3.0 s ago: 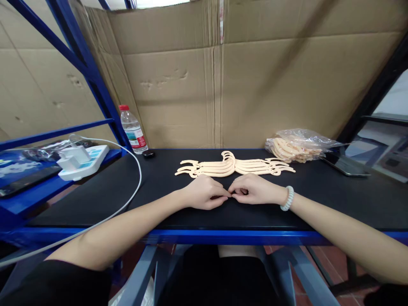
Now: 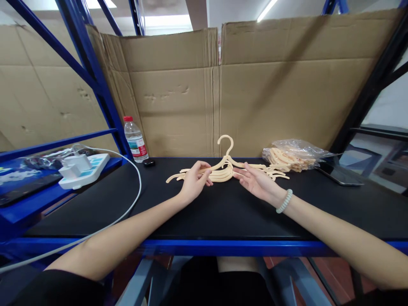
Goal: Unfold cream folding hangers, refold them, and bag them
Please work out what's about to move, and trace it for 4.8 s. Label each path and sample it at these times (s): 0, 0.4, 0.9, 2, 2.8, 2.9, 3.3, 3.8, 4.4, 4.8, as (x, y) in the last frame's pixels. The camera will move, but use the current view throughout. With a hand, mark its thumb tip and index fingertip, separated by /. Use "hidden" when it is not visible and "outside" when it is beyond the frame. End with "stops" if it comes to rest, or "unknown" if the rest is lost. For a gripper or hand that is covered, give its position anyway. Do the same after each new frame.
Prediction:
cream folding hanger: (227, 159) (241, 154) (250, 146) (232, 164) (230, 163) (229, 163) (230, 160) (227, 182) (227, 190) (228, 191)
left hand: (213, 170)/(210, 169) (215, 175)/(216, 174) (218, 172)/(222, 171) (198, 164)/(194, 158) (198, 163)/(196, 152) (197, 163)/(199, 155) (200, 163)/(199, 157) (214, 171)/(209, 163) (222, 178)/(220, 169) (224, 179)/(223, 171)
right hand: (244, 163)/(239, 166) (258, 156)/(258, 158) (266, 153)/(266, 153) (257, 158)/(265, 151) (257, 157)/(258, 159) (257, 158)/(259, 159) (257, 157)/(259, 160) (245, 164)/(247, 164) (229, 179)/(226, 179) (226, 184)/(230, 190)

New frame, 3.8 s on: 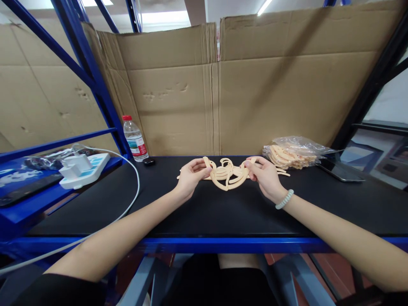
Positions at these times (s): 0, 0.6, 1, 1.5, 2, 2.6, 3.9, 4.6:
cream folding hanger: (228, 180) (227, 188) (228, 189) (225, 196) (222, 200) (217, 202) (219, 200) (219, 199)
left hand: (213, 170)/(209, 162) (222, 176)/(219, 167) (224, 177)/(223, 169) (228, 179)/(228, 171) (228, 179)/(228, 175) (217, 183)/(217, 181) (213, 190)/(220, 191) (194, 176)/(188, 182)
right hand: (245, 161)/(247, 162) (229, 178)/(226, 177) (226, 182)/(230, 188) (221, 189)/(226, 196) (218, 192)/(222, 199) (229, 187)/(227, 190) (229, 199)/(223, 195) (265, 195)/(257, 190)

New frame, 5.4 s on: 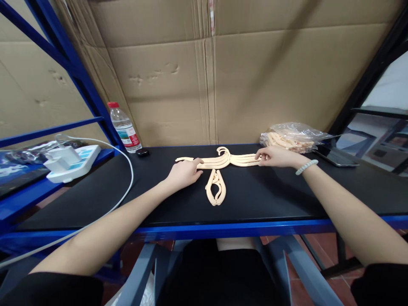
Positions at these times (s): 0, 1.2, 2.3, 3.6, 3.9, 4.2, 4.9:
cream folding hanger: (230, 163) (230, 164) (219, 151) (226, 150) (227, 150) (227, 150) (226, 154)
left hand: (200, 171)/(202, 164) (202, 167)/(202, 165) (196, 148)/(189, 147) (201, 151)/(194, 150) (201, 151)/(194, 150) (200, 151)/(193, 149) (200, 151)/(165, 125)
right hand: (260, 163)/(257, 161) (256, 168)/(257, 169) (251, 149)/(247, 148) (254, 142)/(270, 144) (254, 142)/(267, 134) (253, 142)/(257, 141) (248, 147)/(253, 145)

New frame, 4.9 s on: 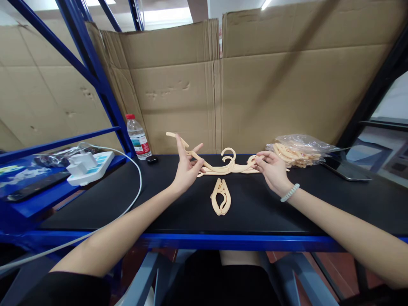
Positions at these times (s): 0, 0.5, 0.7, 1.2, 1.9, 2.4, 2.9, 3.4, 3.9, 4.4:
cream folding hanger: (232, 165) (231, 163) (227, 164) (225, 172) (228, 172) (228, 173) (227, 179) (230, 189) (241, 186) (243, 195)
left hand: (207, 160)/(176, 136) (207, 162)/(208, 157) (209, 164)/(203, 150) (219, 170)/(215, 156) (222, 169)/(219, 163) (222, 170)/(221, 166) (227, 170)/(227, 167) (234, 177)/(232, 177) (224, 177)/(221, 165) (226, 216)/(228, 195)
right hand: (253, 157)/(258, 156) (256, 155)/(261, 155) (256, 155)/(261, 152) (233, 175)/(228, 170) (233, 174)/(233, 179) (232, 176)/(237, 184) (227, 185)/(228, 188) (229, 172)/(233, 175) (238, 169)/(244, 176) (236, 182)/(243, 187)

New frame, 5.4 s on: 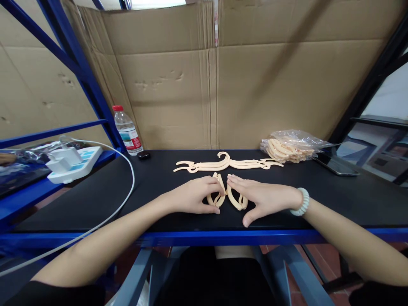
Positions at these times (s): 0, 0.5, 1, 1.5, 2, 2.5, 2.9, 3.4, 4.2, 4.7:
cream folding hanger: (229, 165) (229, 165) (229, 165) (228, 166) (226, 151) (228, 154) (223, 149) stops
left hand: (219, 213)/(225, 199) (220, 202)/(224, 192) (201, 171)/(202, 166) (203, 169)/(201, 170) (195, 156)/(196, 154) (198, 156)/(199, 154) (195, 154)/(194, 153) (195, 155)/(194, 150) stops
right hand: (245, 228)/(227, 181) (232, 218)/(224, 179) (254, 161)/(249, 161) (252, 169)/(251, 169) (254, 153)/(252, 153) (256, 150)/(251, 149) (250, 154)/(250, 154) (251, 154)/(247, 148) stops

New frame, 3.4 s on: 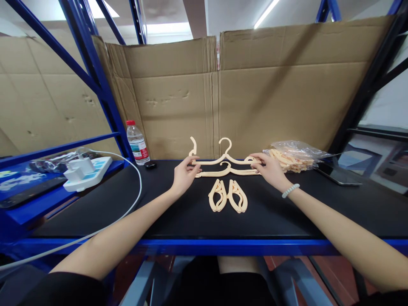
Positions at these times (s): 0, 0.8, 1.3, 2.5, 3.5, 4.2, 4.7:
cream folding hanger: (226, 156) (225, 157) (225, 157) (228, 189) (228, 184) (225, 196) (202, 195)
left hand: (200, 165)/(199, 160) (199, 166)/(200, 159) (200, 166)/(200, 160) (222, 176)/(220, 171) (223, 174)/(221, 171) (227, 175)/(224, 175) (211, 179)/(204, 181)
right hand: (253, 164)/(249, 158) (253, 165)/(249, 159) (252, 166)/(249, 160) (235, 174)/(232, 171) (230, 177)/(235, 183) (227, 184)/(223, 193) (242, 163)/(235, 171)

